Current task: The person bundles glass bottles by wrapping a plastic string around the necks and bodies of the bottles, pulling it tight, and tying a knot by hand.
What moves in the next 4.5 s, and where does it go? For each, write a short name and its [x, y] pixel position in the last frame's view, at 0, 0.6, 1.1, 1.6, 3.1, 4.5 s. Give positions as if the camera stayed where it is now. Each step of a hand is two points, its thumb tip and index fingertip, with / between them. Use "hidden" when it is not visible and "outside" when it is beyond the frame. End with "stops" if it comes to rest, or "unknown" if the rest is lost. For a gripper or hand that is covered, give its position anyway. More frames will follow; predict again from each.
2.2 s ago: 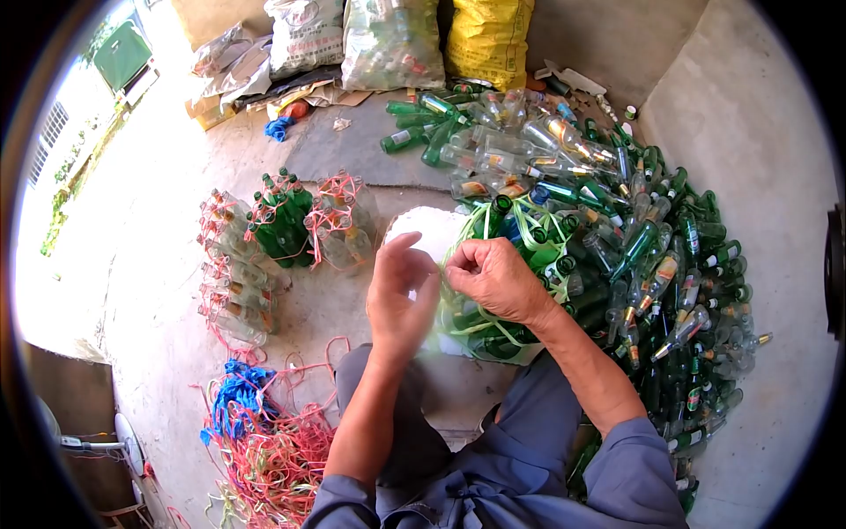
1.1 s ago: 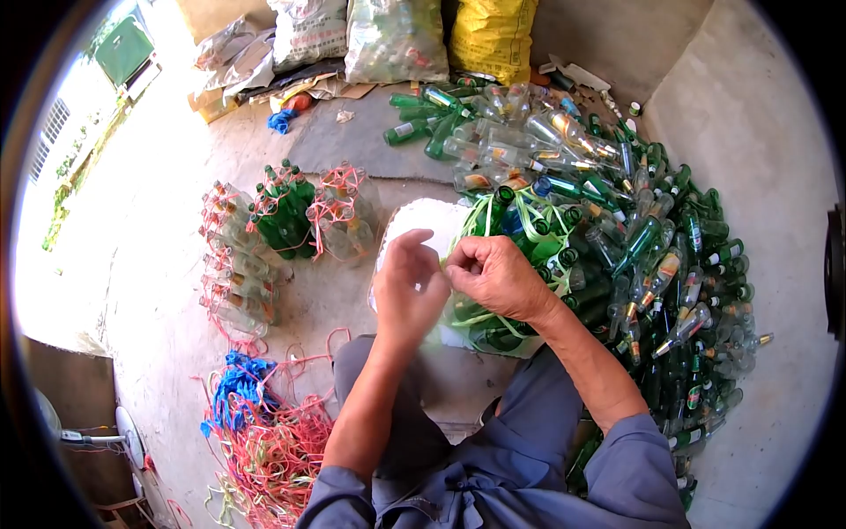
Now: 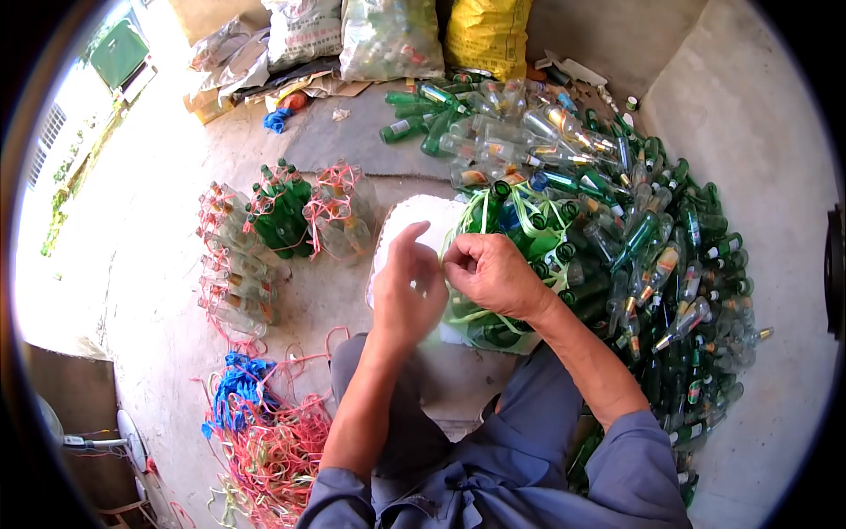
right hand: [447, 266]/[451, 270] [446, 266]/[447, 271] [448, 260]/[447, 247] [450, 258]/[451, 253] [459, 259]/[467, 265] [445, 258]/[444, 254]

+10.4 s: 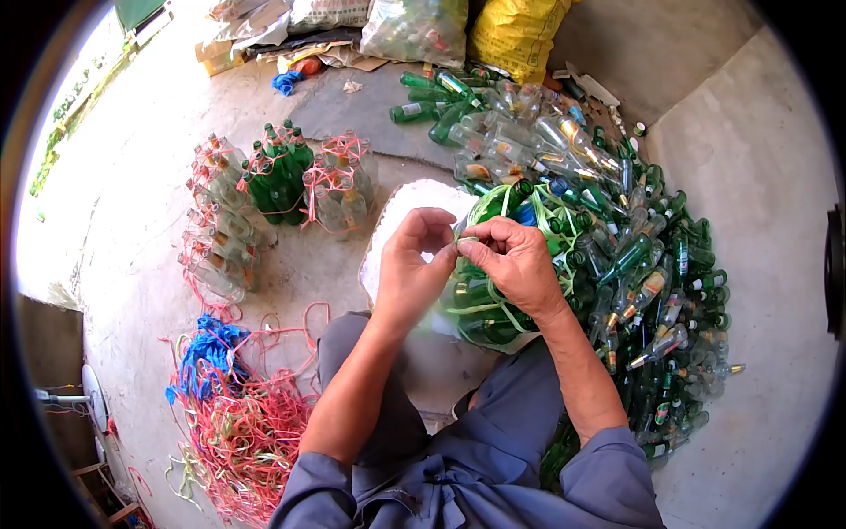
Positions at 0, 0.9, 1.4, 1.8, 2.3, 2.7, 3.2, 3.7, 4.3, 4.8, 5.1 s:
left hand: [456, 248]/[450, 223] [457, 248]/[453, 230] [460, 250]/[457, 238] [455, 249]/[455, 244] [456, 249]/[455, 245] [459, 249]/[458, 247] [459, 243]/[457, 241] [456, 242]/[451, 239] [463, 239]/[460, 240] [468, 247]/[466, 220] [467, 249]/[467, 231]
right hand: [465, 247]/[465, 241] [469, 246]/[468, 247] [469, 243]/[467, 245] [470, 242]/[466, 243] [471, 244]/[469, 245] [473, 244]/[470, 248] [471, 238]/[466, 241] [479, 236]/[486, 219] [475, 248]/[477, 236] [480, 239]/[475, 236] [481, 242]/[474, 239]

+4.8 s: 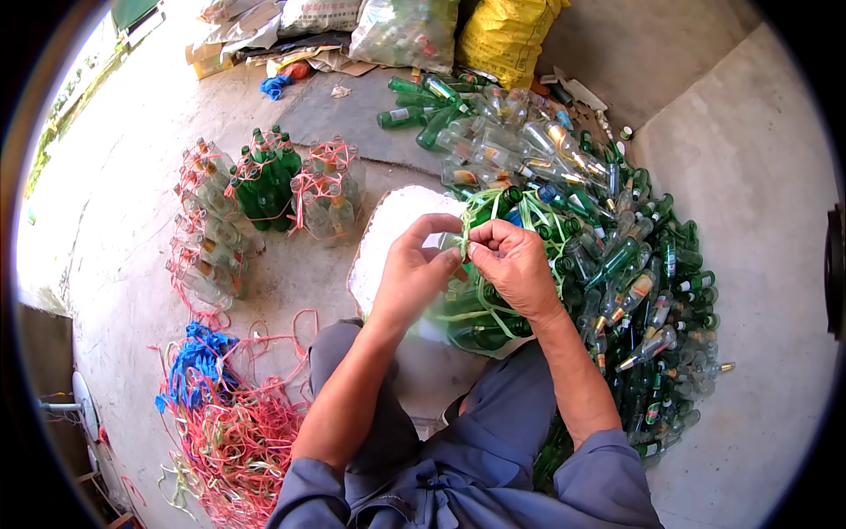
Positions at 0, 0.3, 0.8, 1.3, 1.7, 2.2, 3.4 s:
light green plastic string: [464, 246] [463, 248] [458, 246] [452, 237] [456, 244] [457, 257] [481, 244]
left hand: [458, 255]/[456, 228] [457, 257]/[456, 239] [449, 240]/[453, 238] [434, 227]/[434, 230] [431, 226]/[426, 232] [440, 262]/[435, 262] [460, 265]/[462, 283]
right hand: [470, 247]/[465, 244] [471, 250]/[464, 247] [467, 249]/[461, 248] [470, 250]/[471, 262] [483, 264]/[484, 281] [471, 272]/[471, 284] [487, 192]/[498, 227]

